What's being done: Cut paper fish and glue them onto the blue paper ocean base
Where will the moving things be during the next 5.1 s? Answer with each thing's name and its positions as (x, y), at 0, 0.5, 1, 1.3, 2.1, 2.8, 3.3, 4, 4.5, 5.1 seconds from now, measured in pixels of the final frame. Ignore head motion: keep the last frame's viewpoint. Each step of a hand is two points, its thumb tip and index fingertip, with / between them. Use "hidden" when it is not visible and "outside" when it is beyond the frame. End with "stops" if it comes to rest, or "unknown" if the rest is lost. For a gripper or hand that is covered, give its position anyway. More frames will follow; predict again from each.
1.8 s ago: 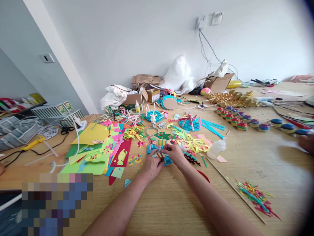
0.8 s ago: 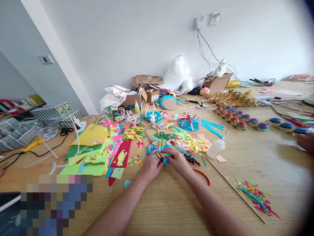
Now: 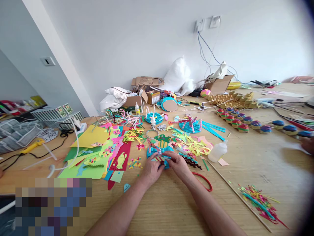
white glue bottle with yellow label: (217, 152) (217, 152) (217, 152) (217, 152) (217, 152) (217, 152) (217, 152) (217, 152) (223, 150) (231, 146)
red-handled scissors: (201, 179) (201, 179) (201, 179) (201, 179) (201, 179) (205, 191) (204, 191) (207, 192) stops
right hand: (166, 159)/(161, 157) (166, 160)/(161, 156) (167, 160)/(162, 158) (173, 159)/(169, 159) (195, 171)/(194, 173) (214, 196)/(213, 200) (212, 195)/(211, 196) (216, 158)/(221, 153) unknown

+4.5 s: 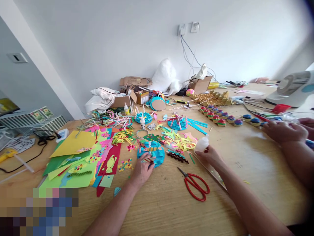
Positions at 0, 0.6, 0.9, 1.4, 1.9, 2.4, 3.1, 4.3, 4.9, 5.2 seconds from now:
white glue bottle with yellow label: (206, 144) (212, 140) (204, 143) (198, 148) (187, 152) (189, 156) (184, 157) (174, 151) (172, 149) (170, 149)

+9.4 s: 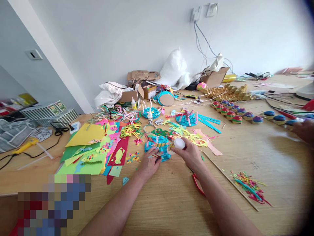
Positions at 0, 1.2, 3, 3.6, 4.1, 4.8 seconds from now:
white glue bottle with yellow label: (178, 144) (186, 142) (186, 154) (185, 158) (189, 159) (194, 157)
right hand: (171, 146)/(176, 144) (181, 143)/(184, 139) (185, 154)/(189, 149) (186, 162)/(184, 154) (189, 163)/(187, 156) (199, 159)/(194, 155)

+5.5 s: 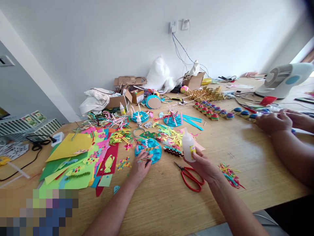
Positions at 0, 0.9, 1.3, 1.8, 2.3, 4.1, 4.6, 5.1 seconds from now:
white glue bottle with yellow label: (188, 147) (201, 140) (200, 144) stops
paper fish with red and green stripes: hidden hidden hidden hidden hidden (155, 123) (155, 107) (169, 114)
right hand: (192, 152)/(186, 144) (195, 147)/(199, 139) (194, 150)/(199, 142) (203, 158)/(206, 159) (179, 166)/(179, 168) (156, 124)/(158, 122) (154, 115)/(156, 118) (166, 126)/(166, 124)

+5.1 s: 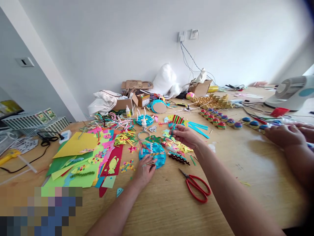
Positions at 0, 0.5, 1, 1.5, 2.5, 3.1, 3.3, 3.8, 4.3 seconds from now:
paper fish with red and green stripes: (177, 120) (174, 148) (175, 156) (173, 157) (174, 153) (173, 155) (172, 153) (167, 151) (174, 152)
right hand: (173, 132)/(172, 129) (176, 156)/(175, 153) (174, 169)/(172, 169) (174, 168)/(174, 169) (170, 161)/(171, 164) (173, 168)/(175, 169) (173, 168)/(174, 169) (173, 161)/(174, 162) (176, 158)/(176, 158)

